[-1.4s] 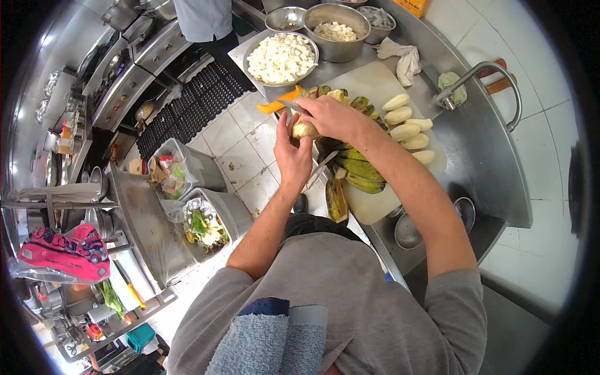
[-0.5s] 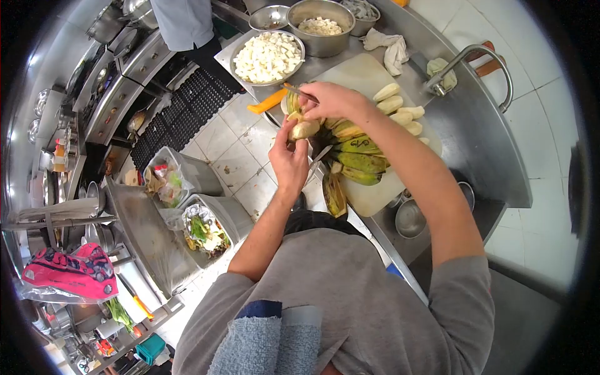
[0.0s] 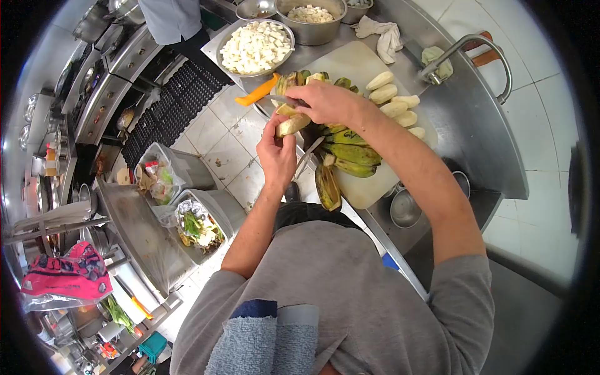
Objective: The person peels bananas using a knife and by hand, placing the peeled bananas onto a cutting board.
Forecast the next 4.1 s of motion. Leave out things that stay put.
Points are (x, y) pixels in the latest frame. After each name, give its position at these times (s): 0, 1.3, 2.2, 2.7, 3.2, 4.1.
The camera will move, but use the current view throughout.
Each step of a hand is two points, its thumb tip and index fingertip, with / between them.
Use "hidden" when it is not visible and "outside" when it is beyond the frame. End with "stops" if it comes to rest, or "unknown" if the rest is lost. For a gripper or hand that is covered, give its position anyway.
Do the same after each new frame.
small white-handled knife: (289, 101) (292, 101) (312, 94) (297, 89) stops
banana: (292, 124) (293, 127) (300, 108) (297, 106) stops
left hand: (288, 133)/(286, 119) (289, 139)/(290, 124) (298, 119)/(288, 96) (299, 114)/(290, 93) (293, 115)/(291, 96) (292, 115)/(291, 96)
right hand: (298, 111)/(292, 102) (302, 110)/(296, 103) (305, 114)/(307, 95) (295, 111)/(298, 96) stops

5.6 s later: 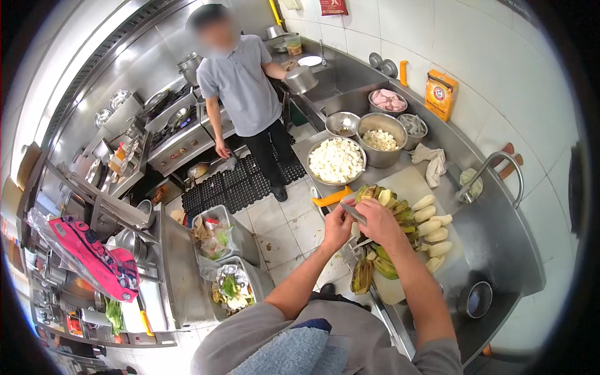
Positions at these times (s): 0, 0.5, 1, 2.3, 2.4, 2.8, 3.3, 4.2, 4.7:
small white-handled knife: (354, 214) (359, 214) (370, 212) (421, 195) (436, 187) (445, 206) (446, 196) (430, 180) (405, 204)
banana: (351, 219) (355, 218) (357, 213) (397, 210) (408, 204) (431, 197) (435, 185) (416, 193) (416, 193)
left hand: (350, 212)/(353, 201) (350, 209)/(353, 198) (349, 210)/(352, 199) (348, 211)/(351, 200) (358, 214)/(358, 200) (371, 215)/(372, 203) (360, 208)/(360, 196) (371, 207)/(370, 190) (370, 209)/(369, 194)
right hand: (361, 221)/(359, 213) (365, 222)/(364, 213) (370, 219)/(373, 210) (398, 215)/(405, 203) (410, 207)/(419, 194) (437, 192)/(443, 186) (440, 178)/(445, 177) (412, 158)/(421, 155) (398, 179)/(395, 177)

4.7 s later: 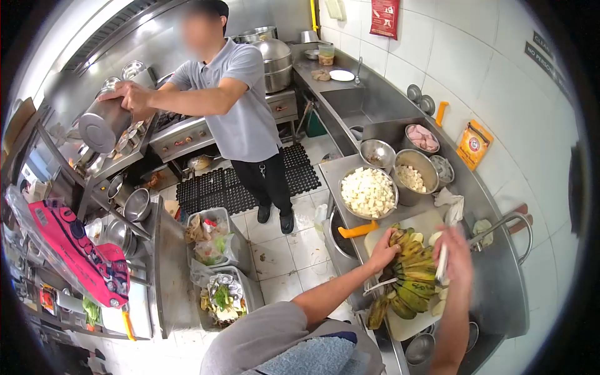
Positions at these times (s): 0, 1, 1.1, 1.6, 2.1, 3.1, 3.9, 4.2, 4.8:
small white-handled knife: (443, 255) (401, 242) (402, 242) (402, 237) (406, 236) (410, 227) (409, 222) (416, 222) (412, 216)
right hand: (444, 232)/(438, 227) (407, 253)/(409, 235) (408, 252)/(410, 234) (408, 242)/(411, 231) (407, 240)/(410, 231) (402, 236)/(401, 229) (402, 229)/(406, 228) (407, 227)/(410, 229) (394, 219)/(397, 216)

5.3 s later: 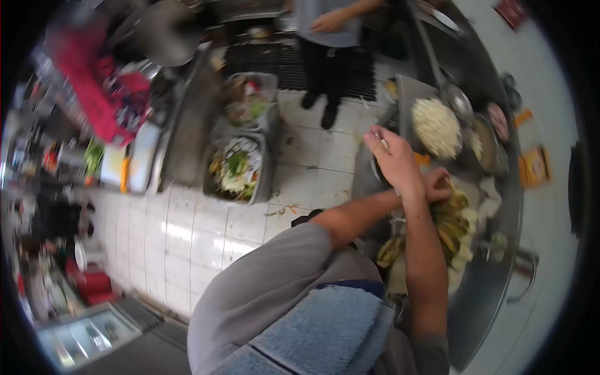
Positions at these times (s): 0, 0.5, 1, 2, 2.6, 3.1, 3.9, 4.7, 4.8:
small white-handled knife: (382, 142) (448, 210) (449, 203) (444, 205) (453, 234) (461, 190) (456, 186) stops
left hand: (447, 193)/(445, 178) (447, 182)/(449, 179) (448, 180)/(451, 180) (448, 180)/(451, 180) (446, 192)/(449, 180) (441, 189)/(444, 172) stops
right hand: (367, 136)/(375, 121) (444, 222)/(450, 212) (435, 218)/(445, 209) (428, 228)/(437, 215) (446, 235)/(447, 232) (455, 196)/(457, 190) (450, 192)/(455, 188) stops

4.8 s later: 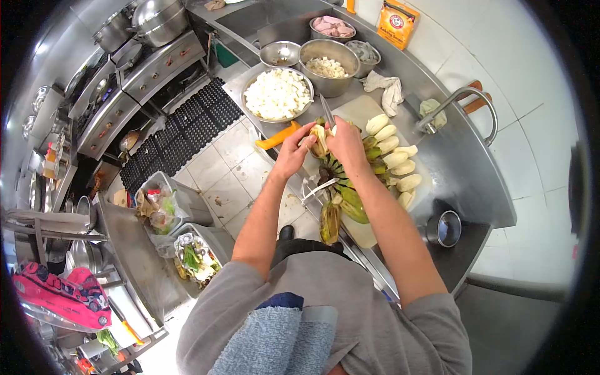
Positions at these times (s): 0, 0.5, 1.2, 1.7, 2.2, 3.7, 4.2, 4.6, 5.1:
small white-handled knife: (330, 118) (339, 123) (316, 118) (303, 135) (304, 132) (299, 134) (305, 128) (309, 133) (314, 133)
banana: (318, 139) (317, 137) (304, 150) (300, 151) (301, 151) (300, 147) (306, 149) (308, 151) (311, 147)
left hand: (314, 137)/(315, 125) (323, 141)/(310, 128) (312, 149)/(304, 141) (309, 150)/(303, 140) (309, 148)/(303, 139) (308, 154)/(300, 140) (322, 149)/(305, 151) (322, 152)/(310, 139) (323, 157)/(321, 137)
right hand: (327, 130)/(331, 125) (332, 137)/(336, 129) (312, 132)/(314, 126) (310, 145)/(309, 137) (306, 143)/(308, 136) (304, 141)/(300, 135) (304, 139)/(302, 137) (306, 143)/(303, 138) (318, 142)/(311, 135)

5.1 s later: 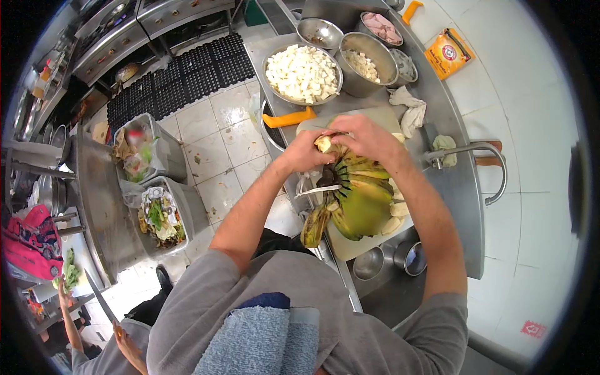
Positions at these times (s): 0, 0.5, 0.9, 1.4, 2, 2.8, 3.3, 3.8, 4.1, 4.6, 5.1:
small white-handled knife: (335, 132) (339, 137) (332, 138) (330, 130) hidden hidden hidden hidden hidden (356, 121) (356, 145)
left hand: (333, 158)/(337, 137) (332, 162)/(340, 139) (332, 157)/(338, 142) (330, 159)/(336, 139) (342, 141)/(333, 129) (338, 148)/(338, 137) (338, 148)/(336, 140) (330, 147)/(328, 135) (327, 151)/(327, 139) (317, 154)/(321, 139) (331, 161)/(326, 152)
right hand: (336, 143)/(330, 133) (338, 146)/(330, 135) (334, 143)/(326, 132) (337, 136)/(330, 128) (335, 132)/(333, 127) (335, 137)/(339, 131) (332, 135)/(333, 130) (332, 135)/(335, 128) (345, 133)/(346, 124) (356, 130)/(360, 122) (348, 154)/(346, 151)

